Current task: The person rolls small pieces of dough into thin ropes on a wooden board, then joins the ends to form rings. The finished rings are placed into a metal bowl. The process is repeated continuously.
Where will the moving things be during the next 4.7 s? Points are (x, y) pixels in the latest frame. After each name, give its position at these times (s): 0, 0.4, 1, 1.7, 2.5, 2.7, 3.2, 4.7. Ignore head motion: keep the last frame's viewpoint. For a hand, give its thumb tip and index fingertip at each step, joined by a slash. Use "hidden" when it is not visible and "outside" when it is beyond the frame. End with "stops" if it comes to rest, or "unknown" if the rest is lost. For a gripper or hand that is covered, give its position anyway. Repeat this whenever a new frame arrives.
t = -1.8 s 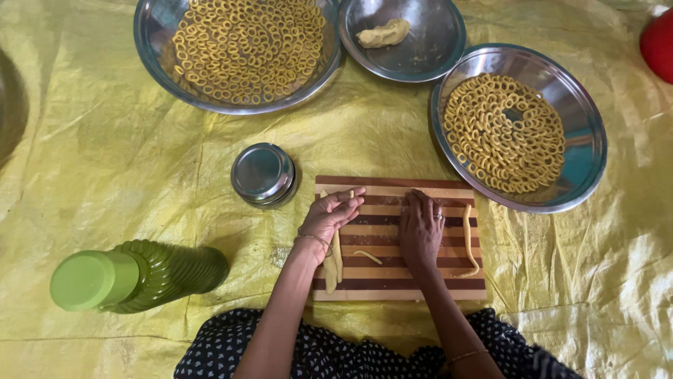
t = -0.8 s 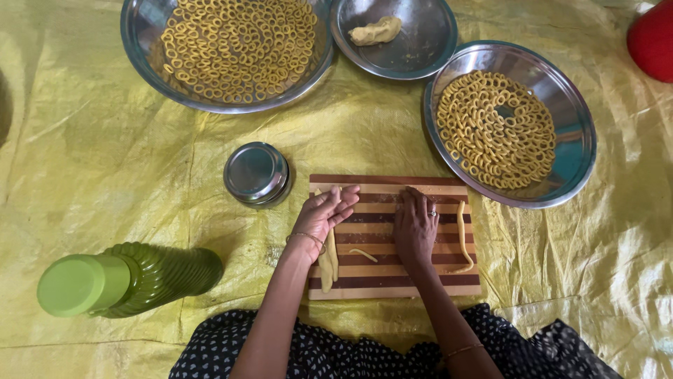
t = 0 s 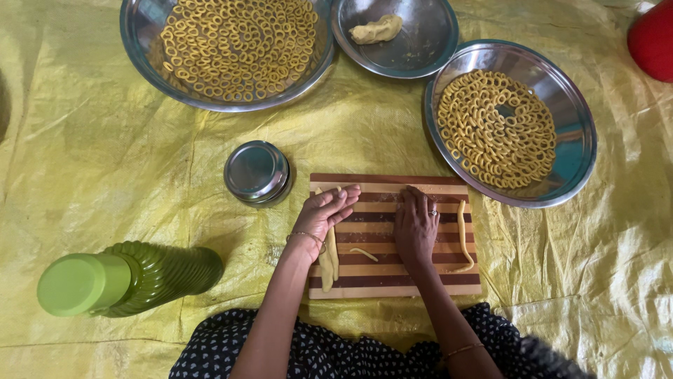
small dough ring: (340, 191) (339, 195) (359, 208) (361, 212) (486, 138) (520, 108) (522, 100) hidden
left hand: (343, 192)/(354, 191) (335, 184)/(351, 198) (358, 192)/(353, 180) (362, 198)/(364, 189) (334, 190)/(343, 193) (330, 200)/(341, 201) (331, 208)/(342, 209) (332, 199)/(334, 197)
right hand: (400, 203)/(404, 192) (401, 203)/(404, 192) (382, 213)/(383, 196) (368, 211)/(360, 205) (502, 135)/(488, 131) (522, 109)/(525, 101) (527, 100)/(528, 91) (329, 242)/(341, 230)

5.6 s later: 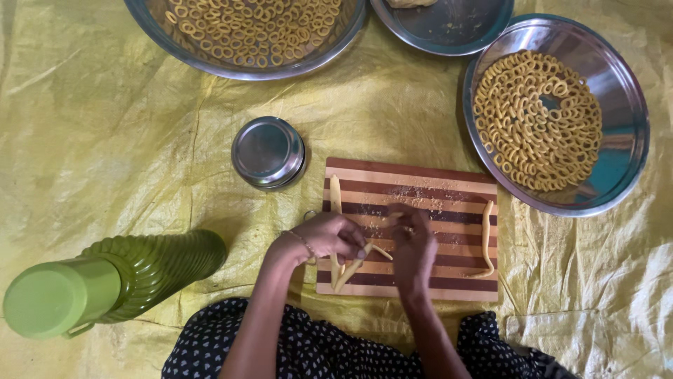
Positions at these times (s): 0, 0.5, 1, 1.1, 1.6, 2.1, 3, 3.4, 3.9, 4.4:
thin dough rope: (381, 252) (381, 252) (376, 250) (375, 252) (400, 251) (398, 254) (394, 258) (393, 259) stops
short thick dough strip: (352, 267) (324, 248) (326, 250) (327, 249) (325, 243) (329, 244) stops
left hand: (360, 251)/(365, 246) (336, 231)/(334, 227) (334, 225)/(328, 229) (333, 224)/(329, 228) (332, 237)/(326, 232) (327, 234)/(322, 232) (322, 222)/(323, 228) (336, 193)/(334, 193) (340, 189)/(339, 186) (339, 190)/(338, 185)
right hand: (396, 218)/(392, 209) (383, 255)/(385, 250) (378, 257)/(383, 250) (379, 255)/(381, 249) (413, 246)/(406, 233) (389, 192)/(415, 161) (366, 287)/(393, 251) (388, 169)/(414, 138) (380, 181)/(415, 153) (363, 288)/(389, 253)

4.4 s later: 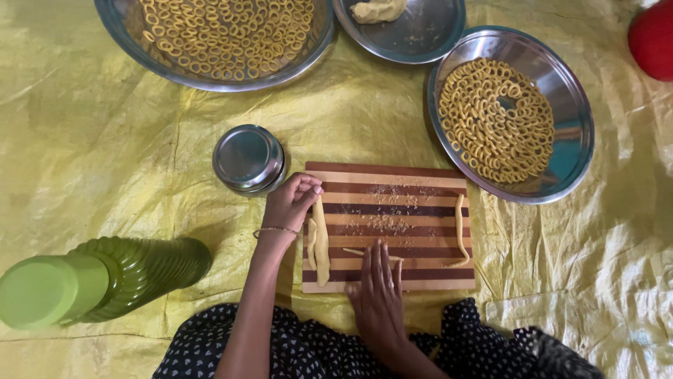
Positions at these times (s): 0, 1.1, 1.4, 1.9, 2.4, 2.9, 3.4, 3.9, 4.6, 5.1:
thin dough rope: (373, 255) (378, 234) (380, 237) (378, 190) (386, 243) (389, 196) (384, 216) (389, 249) (398, 219) (394, 257)
left hand: (321, 188)/(320, 184) (313, 180)/(312, 174) (313, 178)/(313, 173) (315, 177)/(314, 172) (315, 179)/(315, 174) (313, 180)/(313, 174) (315, 179)/(314, 174) (316, 180)/(316, 174) stops
right hand: (349, 282)/(372, 246) (355, 231)/(377, 198) (381, 234)/(403, 204) (375, 134)/(398, 107) (388, 249)/(409, 215) (365, 145)/(388, 121) (362, 189)/(382, 161) (395, 237)/(413, 207) (387, 182)/(401, 151) (354, 242)/(370, 208)

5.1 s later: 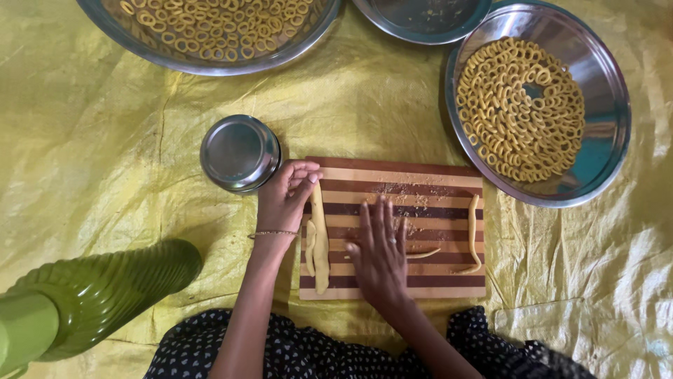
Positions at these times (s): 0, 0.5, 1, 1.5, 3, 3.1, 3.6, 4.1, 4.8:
thin dough rope: (393, 257) (389, 215) (388, 258) (383, 248) (374, 236) (374, 236) (376, 240) (377, 239) (387, 215)
small dough ring: hidden hidden hidden hidden (375, 222) (375, 222) (378, 223) (378, 222) (357, 191)
left hand: (316, 174)/(316, 166) (315, 173)/(315, 165) (330, 182)/(331, 176) (377, 229)/(383, 223) (371, 228)/(371, 226) (372, 228)/(371, 226) (376, 234)/(373, 225) (370, 233)/(368, 228) (352, 193)/(360, 185)
right hand: (351, 238)/(370, 203) (347, 153)/(368, 119) (386, 254)/(394, 219) (396, 247)/(393, 243) (388, 232)/(385, 224) (388, 232)/(384, 223) (392, 228)/(386, 219) (394, 228)/(390, 219) (398, 195)/(391, 185)

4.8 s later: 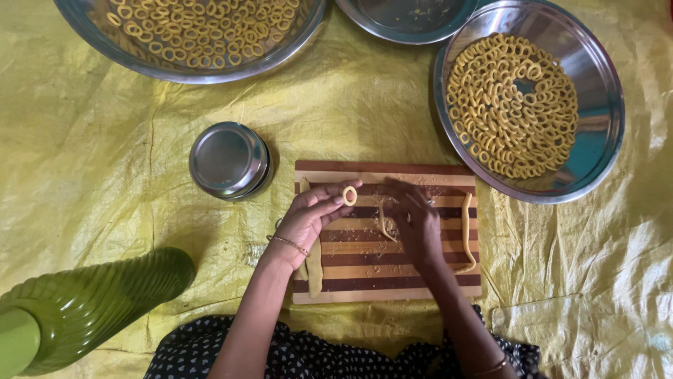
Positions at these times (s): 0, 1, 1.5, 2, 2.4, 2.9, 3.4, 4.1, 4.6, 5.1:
thin dough rope: (382, 219) (375, 200) stops
small dough ring: (349, 196) (351, 207) (353, 200) (344, 195) (340, 191) (338, 191) (339, 193) (336, 191) (338, 200) (340, 197)
left hand: (344, 199)/(351, 190) (346, 209)/(350, 204) (345, 201)/(354, 198) (342, 203)/(345, 200) (339, 200)/(344, 197) (337, 198)/(343, 198) (338, 200)/(342, 201) (336, 197)/(345, 198) (333, 192)/(346, 205) (339, 197)/(346, 199)
right hand: (392, 198)/(385, 188) (386, 200)/(396, 176) stops

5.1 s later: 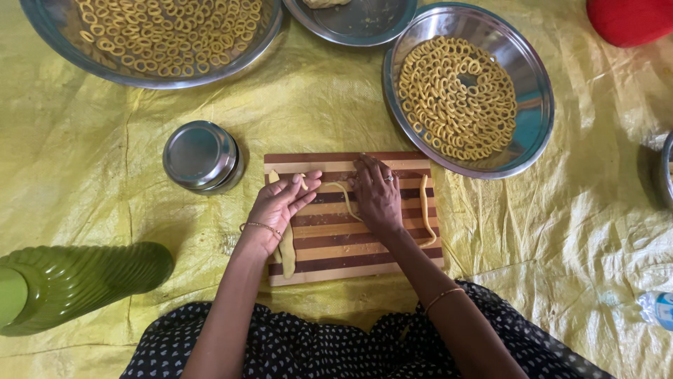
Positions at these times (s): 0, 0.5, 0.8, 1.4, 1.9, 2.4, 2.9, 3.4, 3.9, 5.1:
small dough ring: (303, 181) (302, 176) (304, 176) (306, 175) (307, 175) (323, 192) (324, 198) (322, 203) (318, 201) (472, 79)
left hand: (301, 181)/(309, 184) (303, 182)/(312, 183) (304, 181)/(313, 184) (307, 184)/(313, 180) (307, 183)/(316, 180) (327, 196)/(327, 198) (317, 193)/(319, 208) (317, 201)/(321, 203) (312, 190)/(325, 197) (292, 196)/(308, 196)
right hand: (352, 181)/(357, 162) (353, 181)/(358, 162) (353, 180)/(359, 161) (354, 181)/(359, 162) (354, 181)/(359, 162) (338, 197)/(332, 181) (337, 200)/(329, 189) (331, 205)/(328, 203) (325, 206)/(323, 203) (475, 83)/(471, 79)

